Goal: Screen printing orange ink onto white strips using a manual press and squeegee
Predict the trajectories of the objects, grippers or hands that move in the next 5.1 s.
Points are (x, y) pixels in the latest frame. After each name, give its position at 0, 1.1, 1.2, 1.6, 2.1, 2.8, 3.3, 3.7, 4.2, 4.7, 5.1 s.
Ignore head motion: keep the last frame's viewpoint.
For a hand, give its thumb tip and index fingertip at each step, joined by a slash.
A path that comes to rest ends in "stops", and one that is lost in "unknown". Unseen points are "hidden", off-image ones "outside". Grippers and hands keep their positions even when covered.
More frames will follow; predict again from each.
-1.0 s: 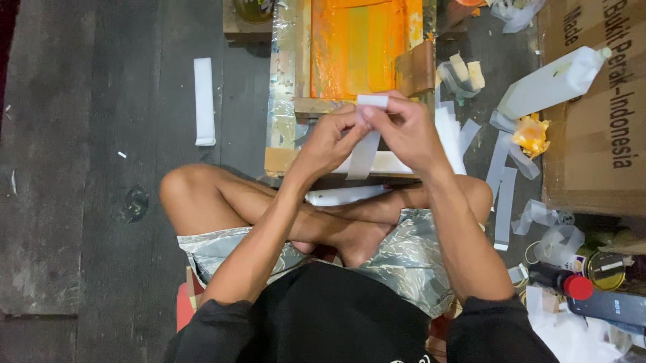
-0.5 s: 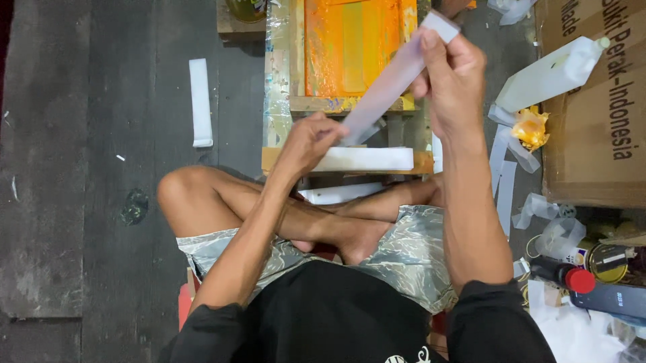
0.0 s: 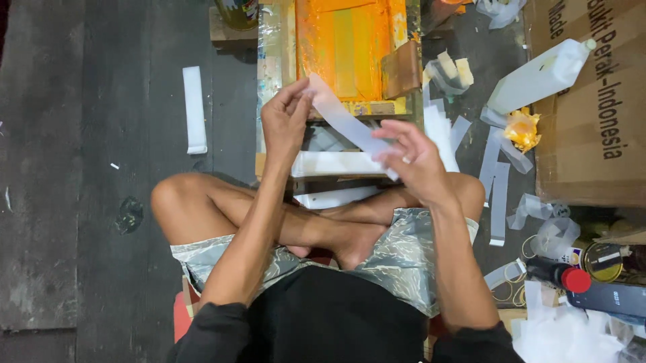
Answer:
translucent white strip: (349, 125) (343, 142) (341, 144) (368, 168) (358, 106) (346, 85) (344, 88) hidden hidden hidden hidden
wooden printing screen with orange ink: (347, 52) (347, 52) (347, 52) (346, 62) (355, 14) outside (348, 4) (346, 52) (348, 73) stops
left hand: (310, 94)/(306, 77) (342, 84)/(344, 104) (331, 83)/(333, 95) (301, 126)/(281, 100) (292, 53)/(269, 24) (288, 29)/(264, 4) (289, 45)/(268, 20) (300, 116)/(282, 98) (303, 114)/(287, 96) (314, 179)/(329, 164) (314, 166)/(313, 158)
right hand: (379, 160)/(385, 119) (355, 168)/(352, 151) (355, 168)/(351, 155) (385, 181)/(380, 166) (374, 118)/(376, 110) (341, 124)/(342, 110) (352, 130)/(348, 119) (360, 150)/(355, 143) (356, 165)/(355, 146) (380, 186)/(368, 162) (382, 168)/(379, 159)

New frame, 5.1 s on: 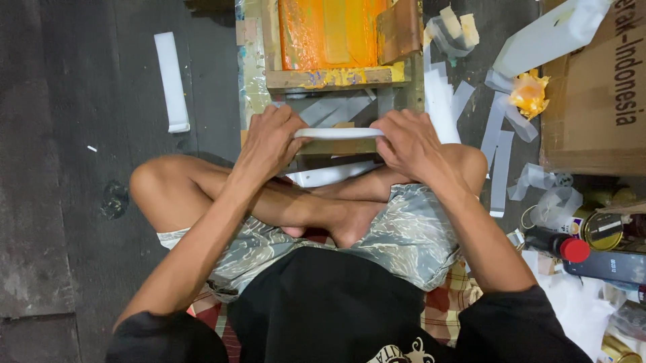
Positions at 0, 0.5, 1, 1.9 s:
left hand: (305, 141)/(304, 132) (294, 142)/(298, 131) (303, 154)/(303, 139) (273, 121)/(291, 111)
right hand: (378, 141)/(375, 132) (393, 136)/(377, 123) (377, 152)/(375, 130) (408, 116)/(396, 108)

